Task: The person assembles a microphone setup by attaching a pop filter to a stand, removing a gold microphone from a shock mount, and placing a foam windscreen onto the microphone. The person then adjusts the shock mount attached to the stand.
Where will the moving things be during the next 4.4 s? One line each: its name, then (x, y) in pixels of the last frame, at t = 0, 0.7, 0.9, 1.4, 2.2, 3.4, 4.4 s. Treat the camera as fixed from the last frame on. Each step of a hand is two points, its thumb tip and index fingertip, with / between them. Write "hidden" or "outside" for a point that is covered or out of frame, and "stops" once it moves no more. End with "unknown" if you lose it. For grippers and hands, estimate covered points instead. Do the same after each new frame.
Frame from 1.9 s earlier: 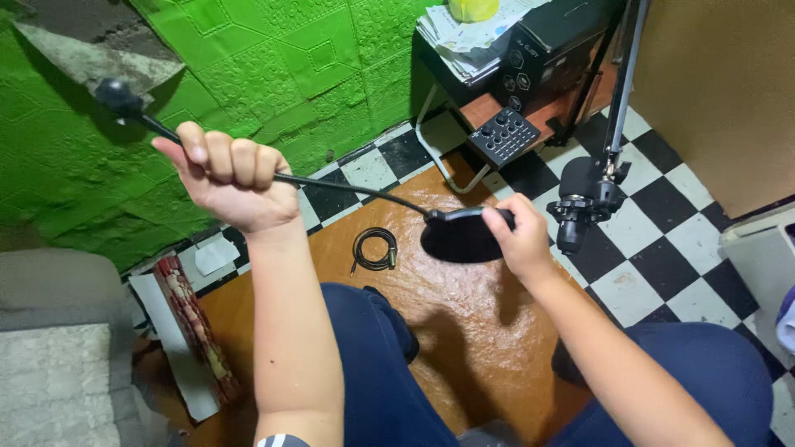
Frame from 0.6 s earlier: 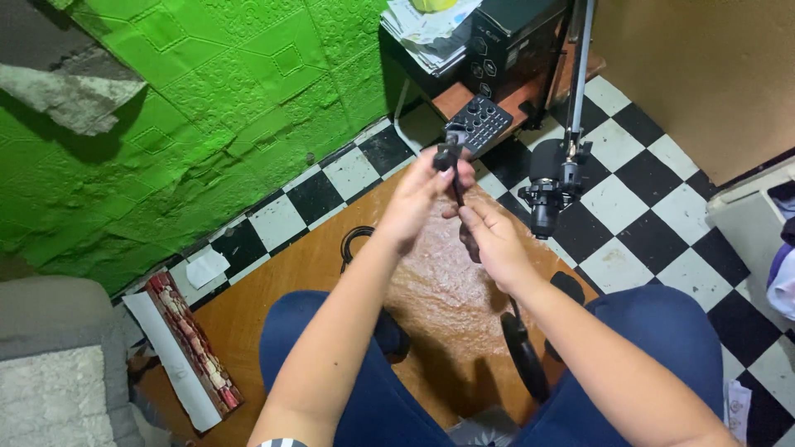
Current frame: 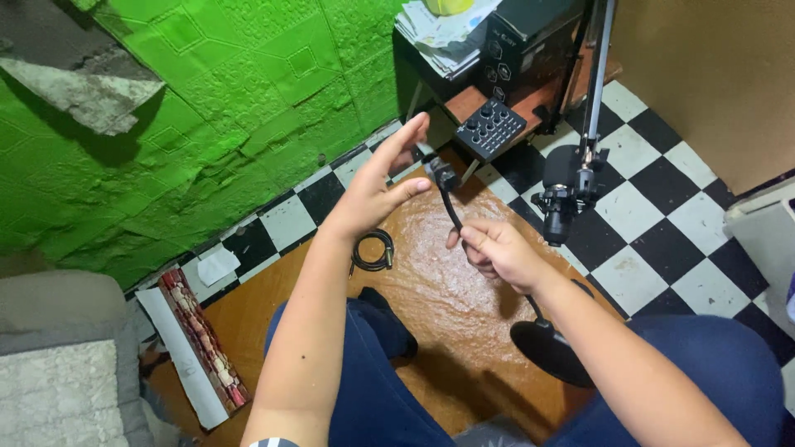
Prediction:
black gooseneck pop filter: (547, 353) (312, 218) (272, 208) (302, 254) (249, 226) (252, 258) (256, 254)
small black screw clamp: (439, 170) (511, 195) (514, 203) (530, 214) (509, 210) (488, 190) (498, 196)
left hand: (429, 191)/(428, 136) (478, 199)/(492, 173) (486, 207)/(486, 195) (492, 211)/(486, 214) (479, 214)/(468, 212) (462, 195)/(452, 198) (468, 202)/(459, 203)
right hand: (470, 232)/(456, 244) (540, 205)/(529, 157) (514, 226)/(507, 179) (516, 220)/(513, 191) (530, 210)/(520, 177) (536, 209)/(509, 202) (533, 201)/(510, 189)

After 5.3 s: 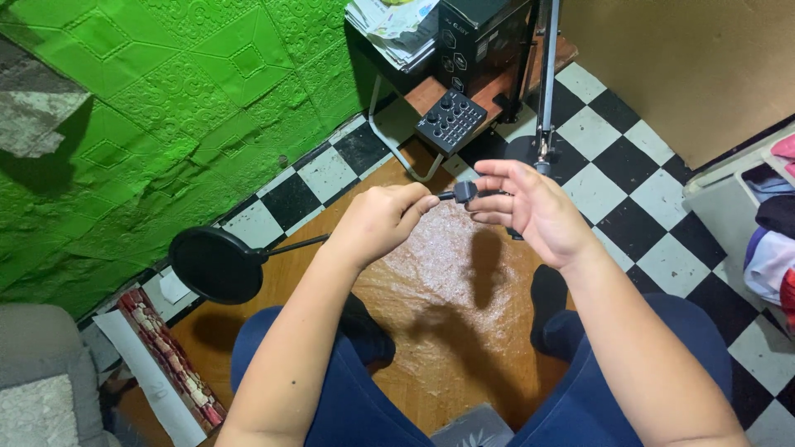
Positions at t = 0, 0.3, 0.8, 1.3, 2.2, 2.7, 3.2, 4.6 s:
black gooseneck pop filter: (216, 264) (201, 247) (203, 268) (206, 248) (228, 203) (341, 137) (346, 131) (295, 108)
small black screw clamp: (465, 192) (468, 198) (451, 190) (467, 199) (453, 219) stops
left hand: (434, 203)/(424, 205) (439, 211)/(426, 211) (421, 194)/(415, 194) (437, 211)/(426, 211) (434, 238)/(426, 236) (452, 325)/(447, 315) (355, 175)/(361, 183) (292, 132)/(288, 134)
right hand: (517, 166)/(479, 167) (520, 168)/(484, 163) (483, 200)/(465, 202) (538, 157)/(491, 164) (455, 308)/(460, 299) (412, 203)/(394, 212) (405, 216)/(398, 197) (431, 262)/(427, 274)

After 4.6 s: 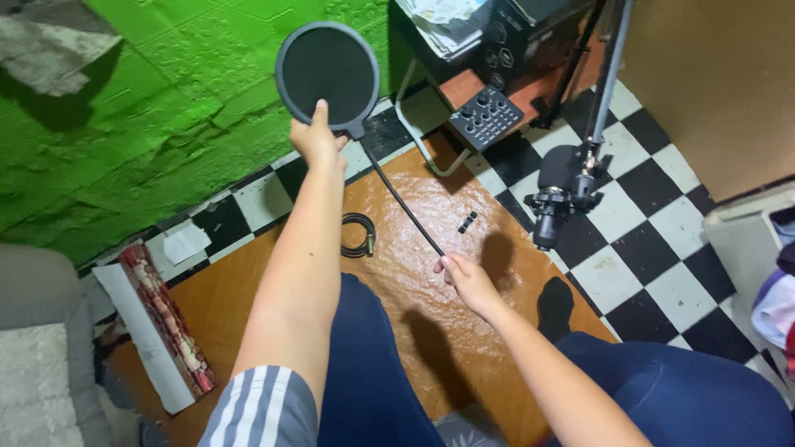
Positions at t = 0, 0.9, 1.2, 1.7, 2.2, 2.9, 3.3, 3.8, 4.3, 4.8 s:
black gooseneck pop filter: (327, 77) (377, 135) (369, 152) (362, 150) stops
small black screw clamp: (467, 222) (467, 222) (467, 222) (477, 222) (451, 217) (387, 204) stops
boom arm with black shock mount: (584, 186) (584, 186) (584, 186) (584, 186) (584, 186) (584, 186) (584, 186) (584, 186) (584, 186) (591, 207)
left hand: (322, 102)/(318, 104) (346, 262)/(341, 263) (354, 293)/(356, 292) (356, 324)/(353, 326) (356, 311)/(355, 310) (344, 322)/(345, 321) (347, 317)/(348, 324) (328, 270)/(327, 269) (451, 168)/(454, 160) (555, 234)/(563, 200)
right hand: (445, 261)/(438, 273) (451, 246)/(453, 256) (441, 245)/(443, 251) (469, 239)/(476, 233) (460, 230)/(464, 229) (400, 223)/(400, 216) (406, 242)/(407, 234) (484, 272)/(484, 265) (649, 211)/(639, 210) (590, 225)/(590, 206)

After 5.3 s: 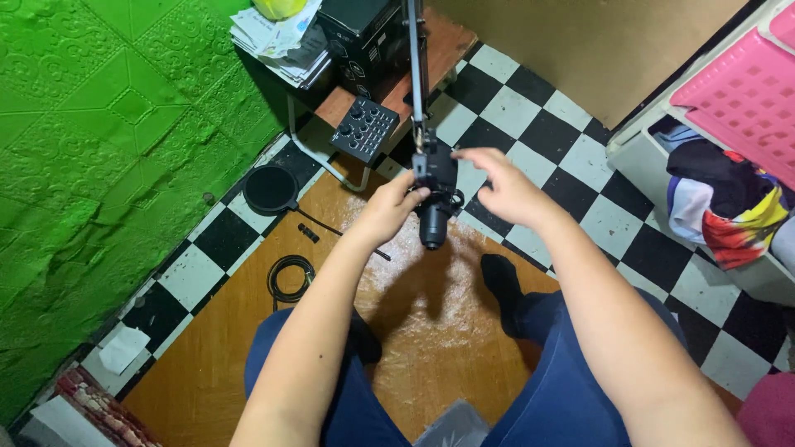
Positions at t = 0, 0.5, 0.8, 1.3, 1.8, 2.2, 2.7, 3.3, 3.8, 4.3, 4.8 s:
black foam windscreen: (441, 161) (475, 173) (524, 148) (576, 111) (530, 111) (519, 140) (514, 140) (509, 132) (533, 100) (622, 74) (608, 86)
gold and black microphone: (434, 217) (420, 213) (489, 217) (519, 180) (491, 203) (483, 221) (479, 221) (472, 219) (482, 208) (495, 208) (505, 211)
boom arm with black shock mount: (424, 170) (403, 159) (454, 166) (491, 153) (456, 144) (450, 162) (445, 167) (444, 172) (442, 172) (447, 170) (467, 166)
left hand: (424, 195)/(425, 176) (404, 176)/(418, 174) (401, 168)/(418, 145) (444, 122)/(476, 113) (445, 156)/(484, 157) (450, 182)/(486, 186) (429, 180)/(489, 193) (415, 182)/(488, 205) (423, 188)/(490, 204) (449, 193)/(480, 194) (494, 228)/(471, 193)
right hand: (483, 192)/(453, 155) (476, 210)/(470, 141) (514, 184)/(537, 111) (562, 150)/(618, 75) (545, 132)/(549, 68) (525, 160)/(540, 86) (513, 143)/(536, 96) (485, 158)/(501, 81) (522, 109)/(545, 49) (683, 49)/(602, 45) (681, 48)/(593, 53)

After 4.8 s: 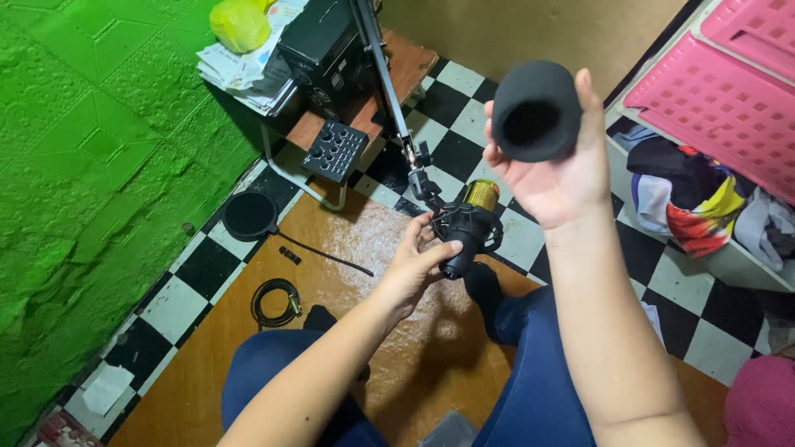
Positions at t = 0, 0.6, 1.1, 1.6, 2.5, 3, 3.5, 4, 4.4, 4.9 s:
black foam windscreen: (535, 112) (522, 248) (500, 204) (631, 199) (227, 277) (264, 275) (261, 259) stops
gold and black microphone: (468, 228) (431, 218) (431, 225) stops
boom arm with black shock mount: (425, 190) (392, 196) stops
left hand: (455, 247)/(435, 213) (357, 220)/(429, 215) (369, 219)/(415, 208) (302, 194)/(292, 174) (250, 286)/(227, 279) (289, 276)/(257, 281) (286, 275)/(265, 269) (289, 282)/(256, 282) (274, 326)/(265, 333) (266, 332)/(263, 339)
right hand: (592, 76)/(520, 83) (517, 210)/(492, 187) (517, 144)/(482, 158) (683, 139)/(665, 119) (346, 295)/(345, 283) (421, 343)/(415, 334) (455, 342)/(450, 330) (464, 340)/(456, 324) (465, 346)/(464, 328) (461, 341)/(449, 319)

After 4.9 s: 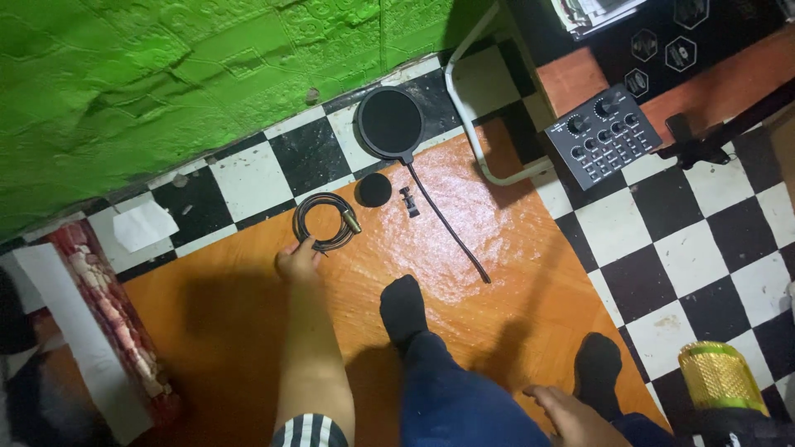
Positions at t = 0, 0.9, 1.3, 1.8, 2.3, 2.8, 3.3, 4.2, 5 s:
gold and black microphone: (728, 404) (728, 404) (669, 404) (670, 395) outside outside outside outside outside
boom arm with black shock mount: outside outside (789, 426) outside outside hidden hidden hidden hidden
coiled black audio cable: (325, 222) (360, 347) stops
left hand: (311, 238)/(302, 242) outside/(562, 342) outside/(662, 347) outside/(688, 394) outside/(721, 387) outside outside outside outside
right hand: (533, 428)/(526, 386) (747, 442)/(761, 373) (688, 342)/(646, 332) (680, 317)/(651, 316) outside outside outside outside unknown

